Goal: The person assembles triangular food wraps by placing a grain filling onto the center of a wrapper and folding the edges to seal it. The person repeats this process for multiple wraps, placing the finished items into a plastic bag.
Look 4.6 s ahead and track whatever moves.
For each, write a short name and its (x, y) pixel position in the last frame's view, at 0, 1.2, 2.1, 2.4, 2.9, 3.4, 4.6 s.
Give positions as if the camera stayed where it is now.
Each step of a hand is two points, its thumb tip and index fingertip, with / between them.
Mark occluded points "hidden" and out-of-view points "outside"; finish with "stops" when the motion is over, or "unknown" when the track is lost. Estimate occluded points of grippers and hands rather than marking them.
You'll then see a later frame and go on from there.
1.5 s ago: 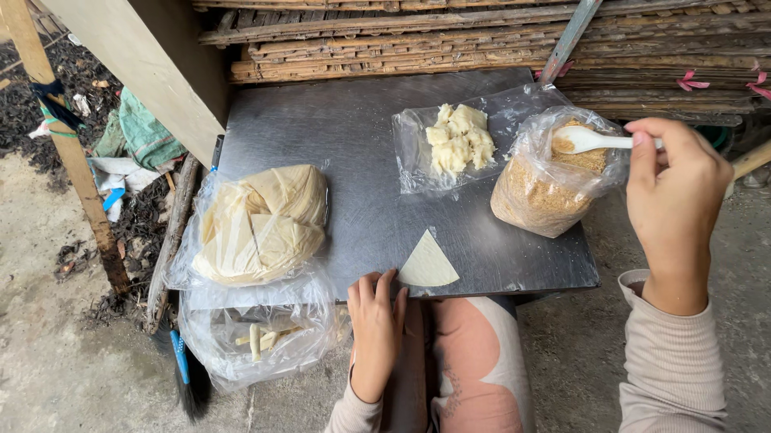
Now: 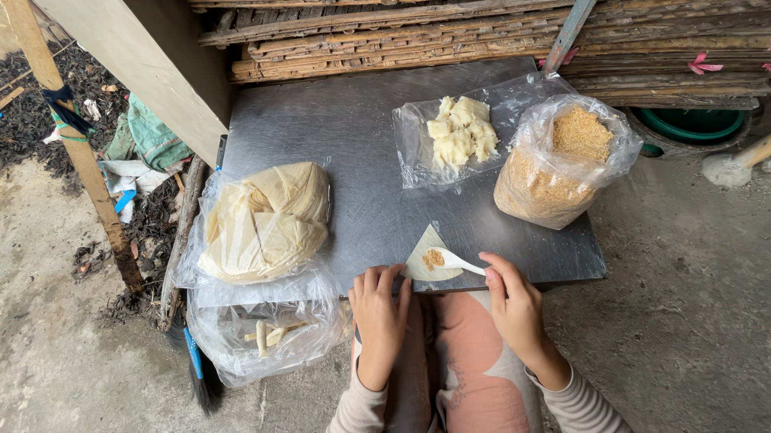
white plastic spoon: (464, 263) (590, 125) (599, 149) stops
left hand: (407, 281)/(400, 266) (420, 286)/(431, 269) (419, 284)/(429, 267) (419, 284)/(428, 266) (420, 284)/(427, 267) (422, 283)/(425, 271) (425, 269)/(426, 256)
right hand: (490, 271)/(489, 256) (611, 138)/(604, 131) (453, 279)/(459, 255) (450, 275)/(449, 264) (446, 270)/(450, 256) (433, 284)/(435, 268) (439, 261)/(440, 256)

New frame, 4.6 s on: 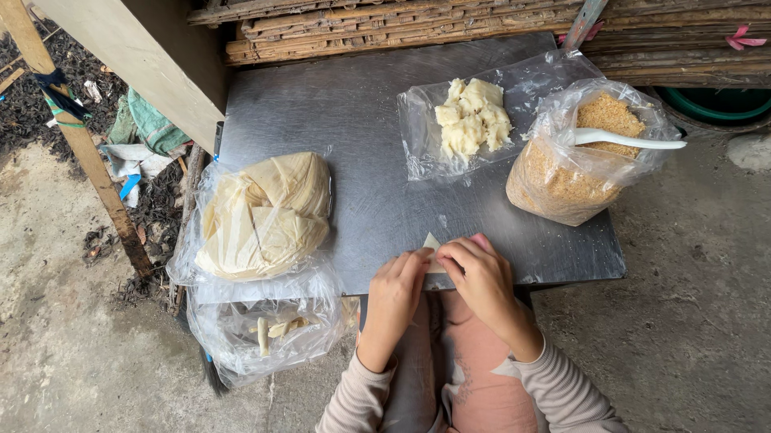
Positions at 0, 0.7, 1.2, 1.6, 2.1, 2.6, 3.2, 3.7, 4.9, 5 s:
triangular pastry wrapper: (432, 254) (431, 256) (429, 255) (430, 254) (430, 252) (428, 246) (426, 250) (426, 244) (420, 225) (408, 248)
left hand: (427, 268)/(429, 254) (426, 270)/(428, 261) (428, 268)/(427, 260) (430, 267)/(427, 257) (427, 263)/(429, 250) (425, 259)/(423, 250) (425, 255)/(423, 245) (426, 254)/(421, 236) (411, 238)/(414, 218) (400, 255)/(399, 237)
right hand: (442, 258)/(444, 254) (439, 263)/(439, 256) (436, 262)/(437, 257) (439, 261)/(437, 256) (442, 260)/(439, 255) (441, 257)/(434, 247) (437, 255)/(432, 240) (434, 250)/(430, 235) (464, 249)/(445, 222) (463, 252)/(441, 227)

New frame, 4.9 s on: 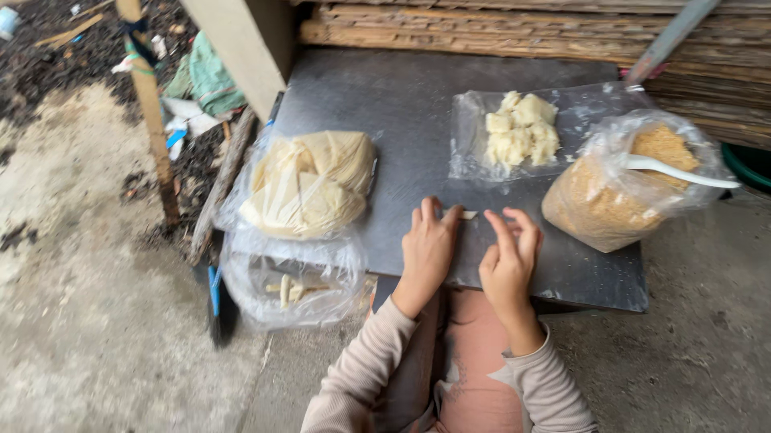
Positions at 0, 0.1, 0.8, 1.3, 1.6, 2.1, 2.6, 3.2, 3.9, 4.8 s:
triangular pastry wrapper: (461, 215) (448, 233) hidden hidden hidden hidden hidden hidden hidden hidden
clear plastic bag of wrappers: (307, 184) (307, 184) (307, 184) (307, 184) (307, 184) (309, 189) (290, 182) (295, 189) stops
left hand: (451, 226)/(457, 208) (439, 239)/(441, 221) (305, 292)/(304, 284) (280, 271)/(277, 261) (215, 200)/(206, 194) (242, 193)/(245, 198) (186, 178)/(191, 169) (263, 176)/(274, 164) (282, 170)/(276, 156) (286, 178)/(274, 175)
right hand: (501, 245)/(488, 215) (499, 248)/(483, 219) (486, 243)/(473, 227) (482, 245)/(471, 229) (478, 246)/(469, 230) (394, 241)/(381, 222) (286, 203)/(277, 182) (294, 214)/(283, 189) (292, 218)/(283, 197) (293, 216)/(284, 196)

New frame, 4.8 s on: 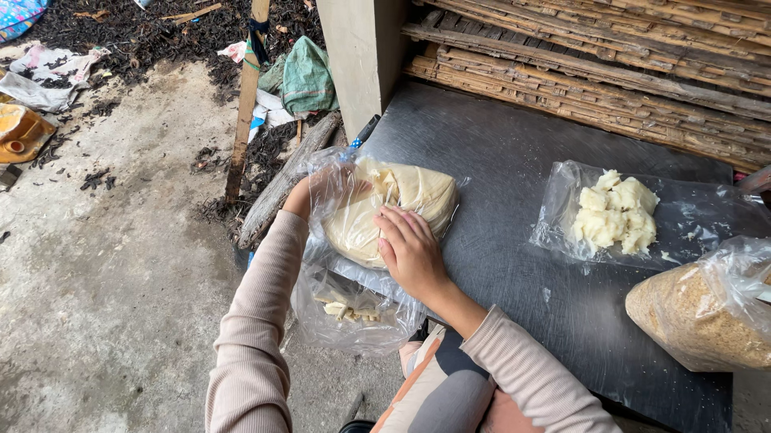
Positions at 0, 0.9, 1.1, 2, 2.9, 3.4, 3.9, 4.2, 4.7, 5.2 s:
stack of triangular wrappers: hidden hidden hidden (346, 170) (407, 252) (502, 276) (478, 252) (478, 252) (480, 246) (487, 247)
small bunch of triangular wrappers: hidden hidden hidden hidden (387, 304) (435, 372) (436, 372) (447, 344) (471, 259) (472, 258)
left hand: (368, 191)/(358, 185) (361, 180)/(366, 172) (361, 184)/(364, 177) (346, 175)/(352, 169) (410, 267)/(419, 257) (447, 330)/(459, 325) (438, 347)/(438, 324) (447, 342)/(444, 316) (368, 237)/(360, 208) (359, 192)/(359, 183)
right hand: (381, 238)/(378, 216) (381, 237)/(377, 215) (381, 237)/(378, 214) (384, 236)/(379, 214) (457, 246)/(425, 228) (505, 273)/(506, 252) (473, 310)/(472, 276) (456, 346)/(448, 325) (471, 294)/(470, 256) (462, 294)/(467, 260)

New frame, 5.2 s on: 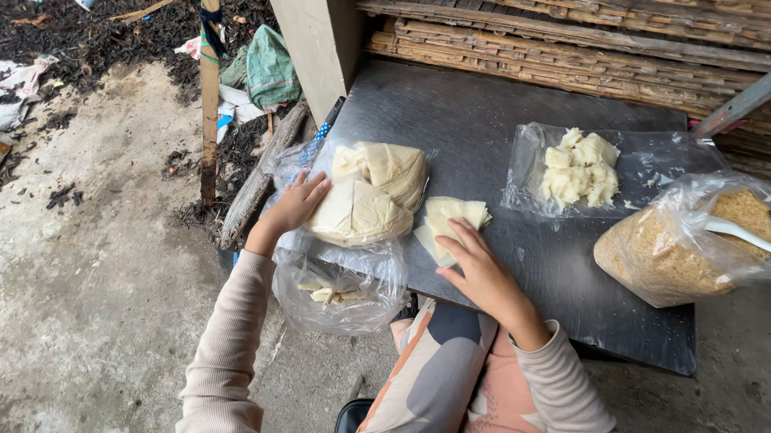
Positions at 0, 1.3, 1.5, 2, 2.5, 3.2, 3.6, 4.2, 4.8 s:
triangular pastry wrapper: hidden hidden hidden hidden (513, 294) (551, 286) (539, 238) (540, 243) (544, 243)
triangular pastry wrapper: hidden hidden hidden hidden (504, 296) (491, 303) (480, 303) (489, 305) (531, 299)
left hand: (327, 184)/(328, 175) (434, 220)/(433, 208) (433, 219)/(429, 214) (429, 216)/(427, 213) (500, 296)/(500, 291) (480, 301)/(483, 294) (469, 294)/(470, 294) (485, 298)/(484, 297) (522, 314)/(506, 275)
right hand: (437, 271)/(439, 237) (513, 295)/(510, 283) (514, 297)/(508, 285) (516, 295)/(511, 279) (518, 304)/(515, 296) (570, 276)/(558, 271) (536, 255)/(540, 248) (546, 276)/(552, 249) (537, 307)/(535, 296)

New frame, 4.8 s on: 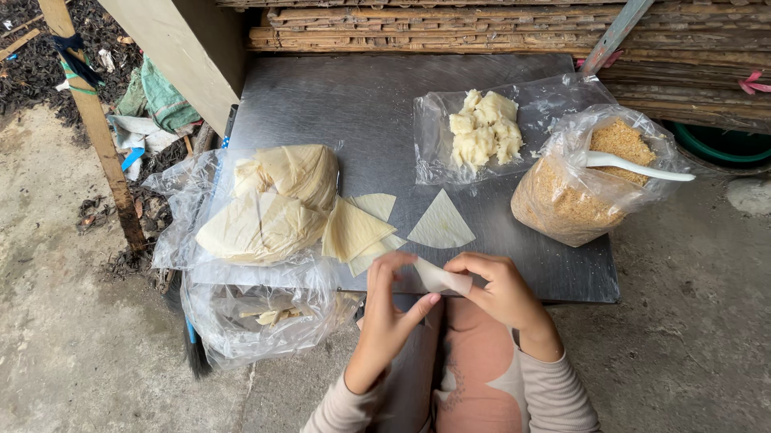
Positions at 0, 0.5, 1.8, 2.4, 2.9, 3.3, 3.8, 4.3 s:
triangular pastry wrapper: (440, 278) (446, 231) (439, 246) (441, 239) (439, 246) stops
triangular pastry wrapper: hidden hidden hidden hidden hidden (349, 234) (413, 280) (419, 281)
left hand: (433, 296)/(409, 262) (428, 234)/(425, 223) (433, 238)/(431, 234) (422, 256)/(424, 250) (360, 259)/(355, 241) (346, 252)/(345, 251) (418, 300)/(416, 290) (396, 301)/(400, 287)
right hand: (454, 283)/(449, 272) (461, 226)/(456, 216) (454, 241)/(451, 225) (464, 256)/(458, 247) (488, 278)/(481, 256) (474, 288)/(467, 272) (429, 309)/(427, 285) (440, 301)/(437, 293)

